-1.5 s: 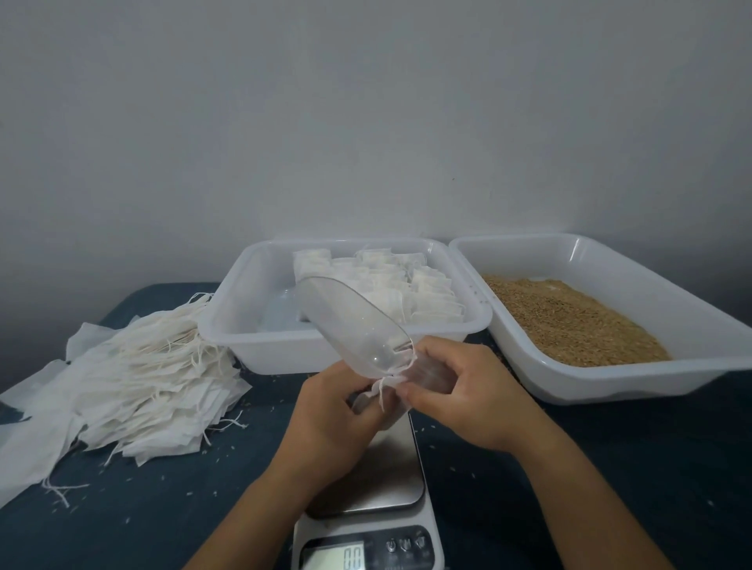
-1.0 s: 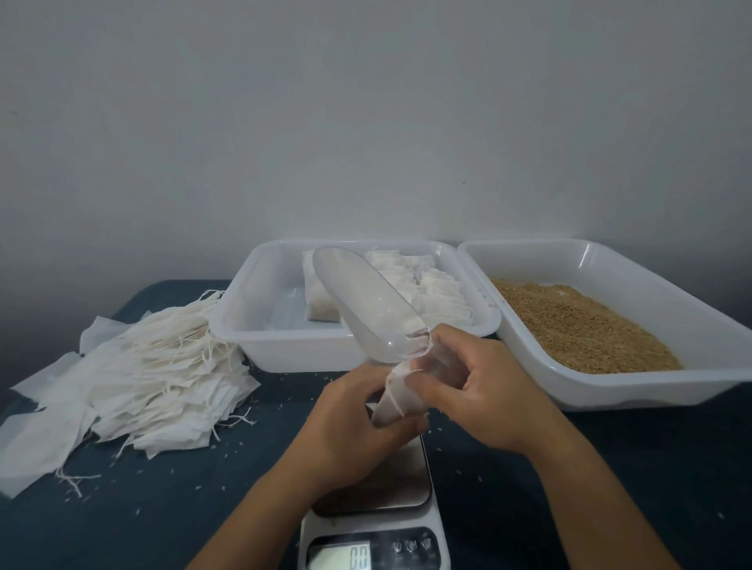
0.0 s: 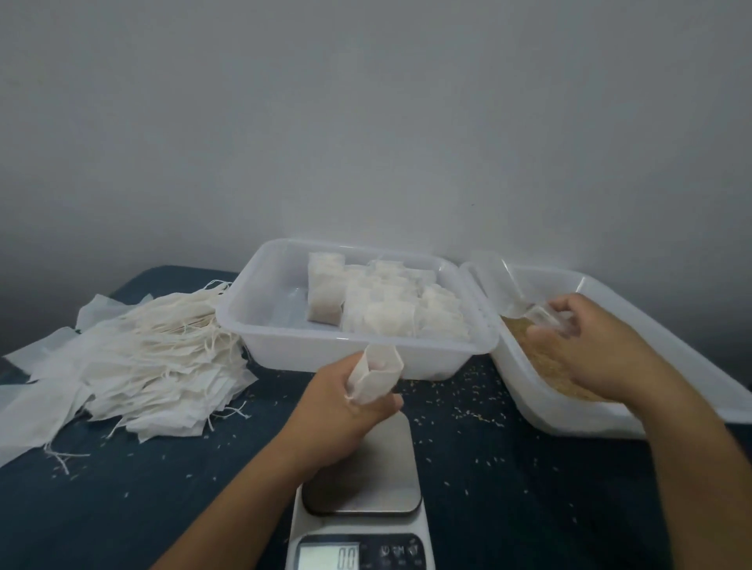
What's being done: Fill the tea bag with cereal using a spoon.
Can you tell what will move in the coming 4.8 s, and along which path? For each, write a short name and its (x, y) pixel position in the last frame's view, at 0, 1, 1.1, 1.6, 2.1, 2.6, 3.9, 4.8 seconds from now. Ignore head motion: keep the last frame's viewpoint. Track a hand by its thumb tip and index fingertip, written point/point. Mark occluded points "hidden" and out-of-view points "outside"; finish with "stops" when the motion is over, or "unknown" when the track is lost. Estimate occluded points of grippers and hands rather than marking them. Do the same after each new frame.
clear plastic scoop: (512, 296) (524, 337) (522, 336) (515, 301) (460, 327) (454, 365) (446, 361) (393, 292)
white drawstring tea bag: (374, 378) (381, 396) (383, 395) (379, 394) (359, 372) (360, 375) (359, 379) (364, 373)
left hand: (402, 396)/(393, 381) (398, 410)/(397, 398) (398, 413)/(400, 398) (394, 406)/(392, 399) (370, 386)/(365, 375) (371, 386)/(365, 373) (374, 388)/(369, 370) (397, 402)/(405, 377)
right hand: (524, 326)/(536, 312) (533, 350)/(537, 357) (528, 350)/(532, 358) (532, 318)/(530, 323) (508, 361)/(499, 325) (510, 394)/(493, 354) (501, 387)/(483, 346) (404, 369)/(410, 353)

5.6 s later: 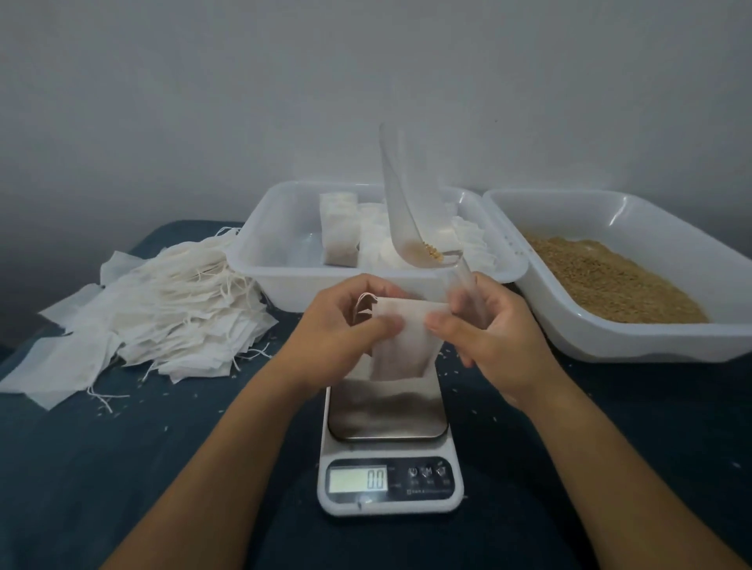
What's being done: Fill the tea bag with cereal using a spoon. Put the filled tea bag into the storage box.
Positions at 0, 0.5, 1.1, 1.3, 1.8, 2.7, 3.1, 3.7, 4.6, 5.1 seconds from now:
clear plastic scoop: (423, 229) (392, 264) (426, 240) (426, 239) (429, 234) (489, 203) (489, 210) (519, 236) (553, 264) (562, 269)
white drawstring tea bag: (405, 337) (395, 369) (393, 369) (393, 369) (396, 367) (345, 226) (339, 249) (337, 245) (335, 237) (335, 237)
left hand: (401, 322)/(406, 307) (376, 334)/(390, 318) (340, 295)/(343, 292) (344, 297)/(346, 295) (386, 318)/(379, 320) (343, 191)/(348, 184) (331, 214)/(335, 225) unknown
right hand: (427, 314)/(446, 316) (408, 329)/(433, 335) (439, 293)/(449, 292) (440, 292)/(450, 292) (444, 291)/(454, 290) (479, 270)/(496, 259) (469, 282)/(488, 271) unknown

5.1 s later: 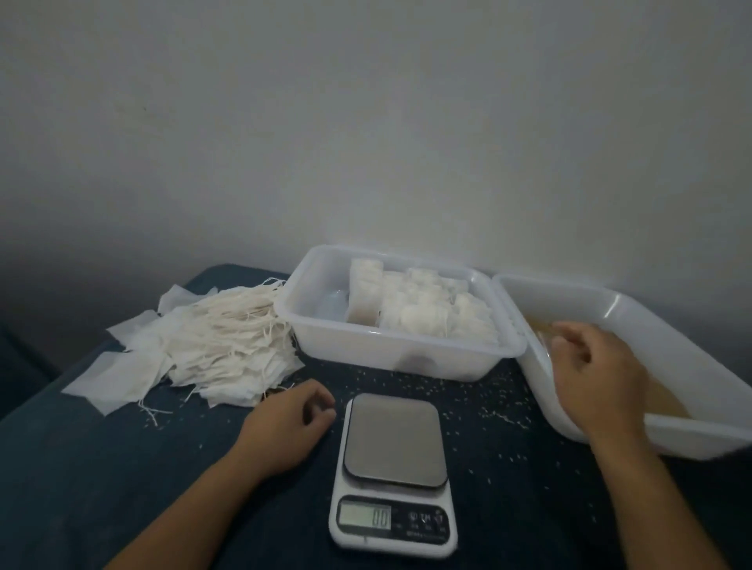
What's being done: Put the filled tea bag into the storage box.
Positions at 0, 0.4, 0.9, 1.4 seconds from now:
right hand: (562, 341)/(558, 328) (439, 419)/(433, 413) (412, 480)/(429, 414) (421, 508)/(421, 422)

